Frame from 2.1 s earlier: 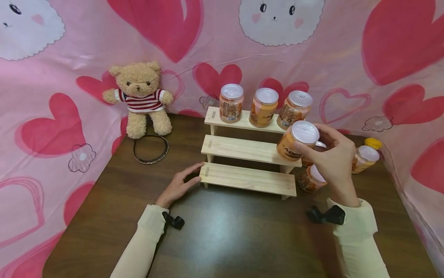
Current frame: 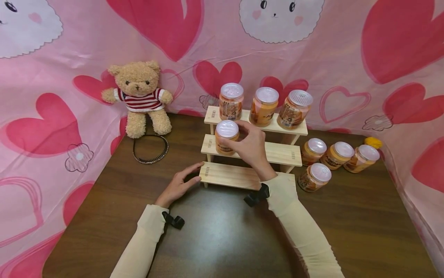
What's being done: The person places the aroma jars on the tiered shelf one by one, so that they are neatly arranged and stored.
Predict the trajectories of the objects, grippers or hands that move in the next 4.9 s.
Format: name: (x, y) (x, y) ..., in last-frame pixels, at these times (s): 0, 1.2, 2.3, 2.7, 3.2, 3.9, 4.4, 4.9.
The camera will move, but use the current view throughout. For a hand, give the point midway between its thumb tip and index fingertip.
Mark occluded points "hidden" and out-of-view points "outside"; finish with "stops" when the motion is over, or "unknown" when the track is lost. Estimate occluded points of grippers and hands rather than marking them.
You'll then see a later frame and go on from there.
right hand: (225, 130) (244, 133) (307, 154) (326, 163) (330, 173) (323, 174) stops

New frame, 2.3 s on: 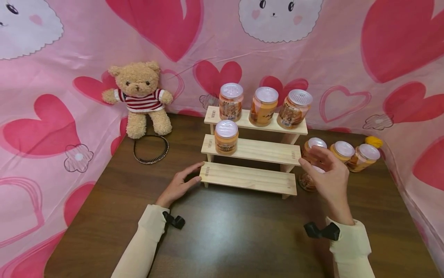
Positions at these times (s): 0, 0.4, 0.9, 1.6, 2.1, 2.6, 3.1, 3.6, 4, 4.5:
orange patterned aroma jar with white lid: (309, 179) (309, 179) (309, 179) (314, 176) (314, 176) (315, 177) (318, 173) (319, 167) (320, 164) (319, 154)
right hand: (307, 153) (326, 162) (330, 173) (323, 173) (322, 172) (323, 172) (326, 170) (329, 164) (327, 158) (327, 148)

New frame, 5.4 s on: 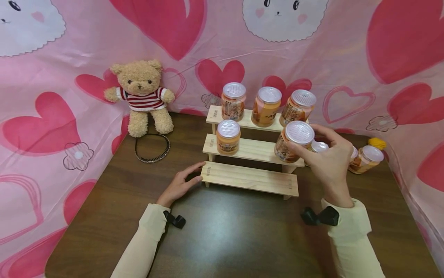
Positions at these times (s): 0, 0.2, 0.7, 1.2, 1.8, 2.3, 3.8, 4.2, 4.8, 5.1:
orange patterned aroma jar with white lid: (293, 141) (287, 139) (270, 137) (260, 139) stops
right hand: (300, 133) (292, 130) (273, 128) (263, 131) (261, 133) (264, 134) (375, 144) (380, 147) (373, 154) (374, 152)

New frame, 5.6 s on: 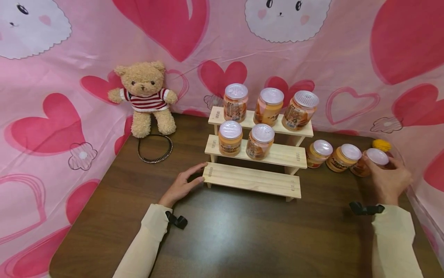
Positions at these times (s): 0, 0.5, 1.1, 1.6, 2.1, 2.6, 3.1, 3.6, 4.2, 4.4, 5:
orange patterned aroma jar with white lid: (370, 162) (378, 162) (387, 159) (389, 155) (381, 151) (362, 149) (335, 145) (309, 146) (293, 147) stops
right hand: (380, 155) (391, 154) (403, 151) (404, 147) (397, 143) (376, 141) (346, 138) (319, 138) (301, 138) stops

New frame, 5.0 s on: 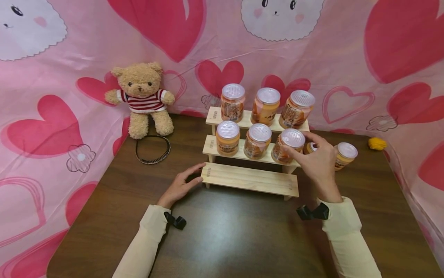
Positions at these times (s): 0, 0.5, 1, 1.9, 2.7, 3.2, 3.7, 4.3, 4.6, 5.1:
orange aroma jar with white lid: (344, 155) (344, 155) (344, 155) (344, 155) (341, 157) (341, 157) (342, 158) (353, 155) (361, 153) (371, 156)
right hand: (294, 139) (305, 137) (338, 132) (360, 141) (351, 149) (350, 150) (353, 151) (365, 147) (371, 146) (382, 144)

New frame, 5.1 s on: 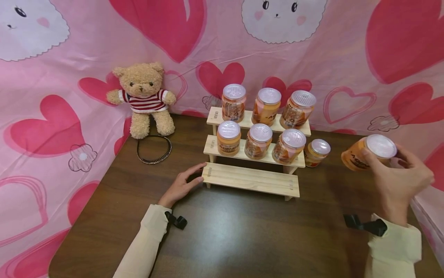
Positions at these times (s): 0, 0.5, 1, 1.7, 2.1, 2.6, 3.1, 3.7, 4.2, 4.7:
orange aroma jar with white lid: (368, 153) (368, 153) (356, 157) (314, 165) (290, 168) (266, 171) (253, 171) (243, 171) stops
right hand: (383, 144) (381, 145) (370, 150) (323, 159) (296, 163) (269, 167) (254, 168) (243, 168) stops

